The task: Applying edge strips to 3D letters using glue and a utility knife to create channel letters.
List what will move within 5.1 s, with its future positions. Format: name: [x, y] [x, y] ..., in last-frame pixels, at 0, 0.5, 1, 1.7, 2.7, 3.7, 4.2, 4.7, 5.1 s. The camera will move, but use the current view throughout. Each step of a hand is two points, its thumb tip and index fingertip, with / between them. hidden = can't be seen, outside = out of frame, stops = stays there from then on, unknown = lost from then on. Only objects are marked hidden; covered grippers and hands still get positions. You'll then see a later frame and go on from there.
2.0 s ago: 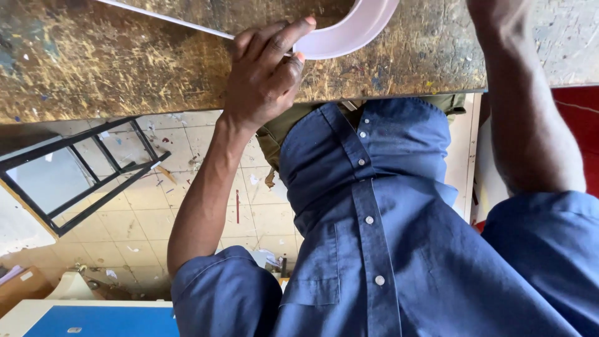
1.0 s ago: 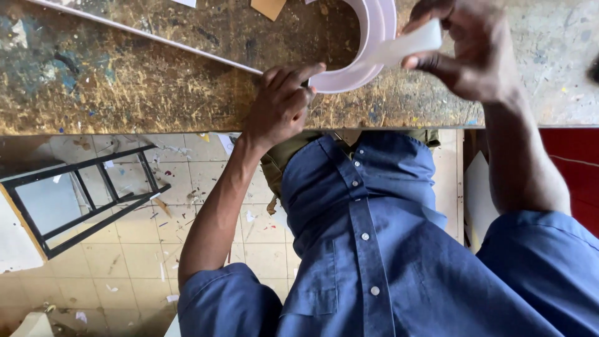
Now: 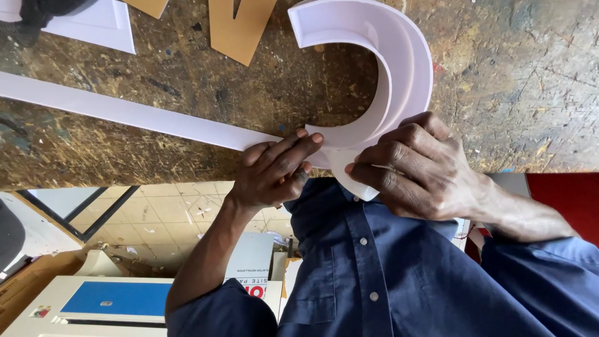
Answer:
white C-shaped channel letter: [404, 58] [410, 59] [406, 60] [404, 59] [405, 57] [410, 62] [422, 93] [422, 92] [443, 55]
long white edge strip: [108, 109] [116, 110] [94, 113] [70, 125] [78, 121] [73, 120] [115, 167] [101, 182] [105, 154]
small translucent glue bottle: [354, 172] [381, 172] [371, 158] [380, 162] [379, 171] [379, 176] [462, 91] outside outside
left hand: [312, 165]/[305, 172] [311, 162]/[305, 174] [306, 157]/[305, 169] [293, 146]/[303, 156] [295, 146]/[309, 151] [302, 146]/[315, 153] [305, 159]/[331, 166] [308, 159]/[333, 162] [324, 143]/[348, 137]
right hand: [377, 174]/[351, 166] [396, 156]/[376, 160] [393, 163]/[377, 141] [381, 184]/[387, 156] [401, 179]/[379, 163] [390, 191]/[385, 169] [447, 123]/[483, 82] [508, 76]/[584, 37] [348, 160]/[345, 133]

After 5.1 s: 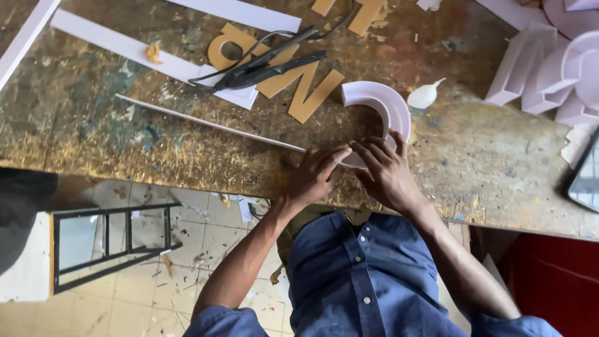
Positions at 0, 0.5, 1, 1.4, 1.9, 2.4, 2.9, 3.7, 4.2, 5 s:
white C-shaped channel letter: [396, 110] [387, 107] [382, 108] [381, 105] [374, 102] [377, 96] [385, 100] [396, 128] [379, 147] [393, 107]
long white edge strip: [225, 128] [228, 128] [233, 131] [234, 127] [238, 126] [238, 127] [236, 124] [237, 121] [257, 127] [263, 121]
left hand: [337, 166]/[353, 149] [341, 164]/[352, 150] [345, 165]/[348, 154] [344, 165]/[360, 140] [347, 169]/[360, 146] [350, 162]/[357, 147] [351, 162]/[355, 144] [340, 159]/[354, 136] [354, 167]/[362, 142] [360, 158]/[366, 138]
right hand: [351, 170]/[351, 143] [356, 172]/[360, 149] [359, 176]/[360, 156] [364, 171]/[365, 148] [369, 172]/[364, 149] [370, 166]/[364, 145] [366, 166]/[360, 144] [401, 145]/[401, 117] unknown

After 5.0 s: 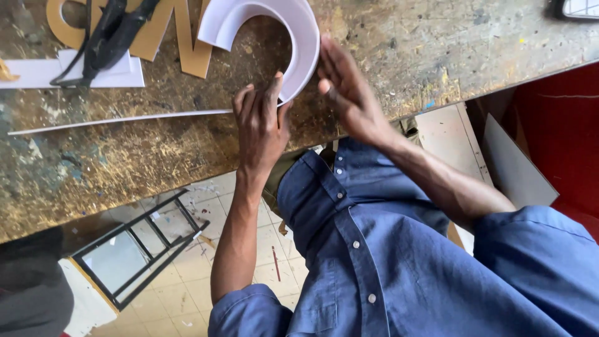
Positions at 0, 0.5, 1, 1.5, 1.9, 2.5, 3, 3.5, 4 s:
white C-shaped channel letter: [294, 14] [295, 2] [283, 6] [259, 7] [256, 10] [253, 11] [253, 13] [252, 11] [254, 3]
long white edge strip: [145, 117] [132, 125] [137, 125] [156, 115] [157, 115] [152, 121] [154, 118] stops
left hand: [290, 98]/[279, 74] [293, 98]/[279, 71] [299, 99]/[282, 78] [289, 95]/[286, 71] [294, 92]/[285, 64] [285, 105]/[283, 77] [296, 100]/[284, 82] [296, 101]/[284, 84] [296, 101]/[284, 76]
right hand: [322, 87]/[329, 37] [340, 97]/[332, 61] [309, 79]/[318, 22] [311, 77]/[311, 25] [276, 76]/[265, 65] [280, 74]/[255, 75] stops

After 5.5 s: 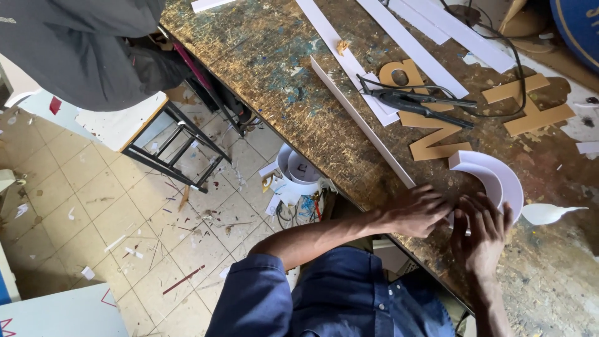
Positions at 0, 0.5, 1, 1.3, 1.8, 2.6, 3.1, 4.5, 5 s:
white C-shaped channel letter: [504, 178] [504, 180] [499, 182] [502, 180] [494, 170] [494, 173] [494, 173] [489, 177] [512, 175]
long white edge strip: [371, 135] [372, 140] [358, 146] [356, 149] [358, 145] [341, 138] [341, 138] [341, 148] [352, 163]
yellow utility knife: hidden hidden hidden hidden [322, 32] [322, 32] [322, 32] [492, 241] [487, 236]
left hand: [440, 223]/[450, 209] [448, 228]/[448, 211] [436, 232]/[447, 209] [442, 224]/[451, 206] [447, 216]/[458, 200] [397, 139]/[410, 136] [352, 50]/[356, 35] [428, 213]/[436, 208] [459, 213]/[472, 200]
right hand: [464, 211]/[464, 200] [486, 223]/[488, 202] [482, 224]/[493, 201] [498, 225]/[529, 203] [464, 234]/[503, 220] [391, 160]/[395, 138] [361, 131]/[355, 117] [494, 242]/[502, 222] [482, 255]/[488, 225]

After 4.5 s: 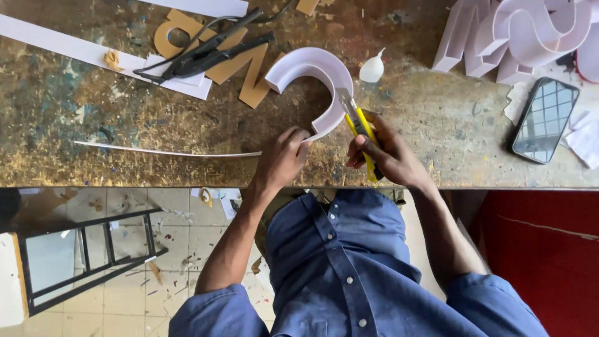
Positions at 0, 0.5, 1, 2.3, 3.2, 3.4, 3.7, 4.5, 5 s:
white C-shaped channel letter: [329, 68] [342, 52] [343, 55] [345, 56] [339, 51] stops
long white edge strip: [192, 155] [210, 162] [211, 175] [217, 170] [213, 164] [214, 165] [213, 165] [210, 162] [209, 178]
yellow utility knife: [360, 133] [351, 135] [343, 128] [344, 122] [354, 137] [352, 134] [353, 135] [353, 138] [381, 151]
left hand: [307, 145]/[309, 136] [326, 127]/[326, 108] [328, 128]/[330, 106] [328, 133]/[329, 110] [321, 130]/[324, 109] [327, 135]/[329, 108] [327, 135]/[329, 107] [330, 128]/[330, 108] [308, 136]/[317, 117]
right hand: [356, 140]/[354, 113] [360, 154]/[345, 126] [358, 152]/[342, 120] [357, 151]/[347, 119] [359, 156]/[356, 128] [357, 152]/[349, 124] [354, 151]/[346, 122] [349, 148]/[339, 116] [367, 156]/[371, 130]

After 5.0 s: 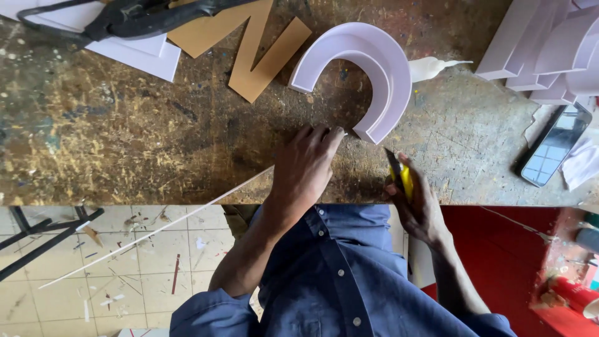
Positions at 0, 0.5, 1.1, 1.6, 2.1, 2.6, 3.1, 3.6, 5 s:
white C-shaped channel letter: [379, 49] [379, 49] [376, 65] [512, 113] outside outside outside outside outside
long white edge strip: [192, 213] [171, 112] [162, 121] [165, 124] stops
yellow utility knife: [402, 176] [448, 156] [452, 169] stops
left hand: [321, 153]/[337, 133] [335, 188]/[356, 163] [344, 159]/[333, 163] [347, 163]/[344, 158] [522, 128]/[572, 103] [562, 105]/outside [537, 93]/[575, 69] [537, 77]/[563, 55] [492, 181]/[508, 154]
right hand: [391, 188]/[399, 157] [462, 160]/[484, 128] [371, 161]/[379, 152] [465, 224]/[468, 213] [580, 188]/outside outside outside outside [563, 187]/outside

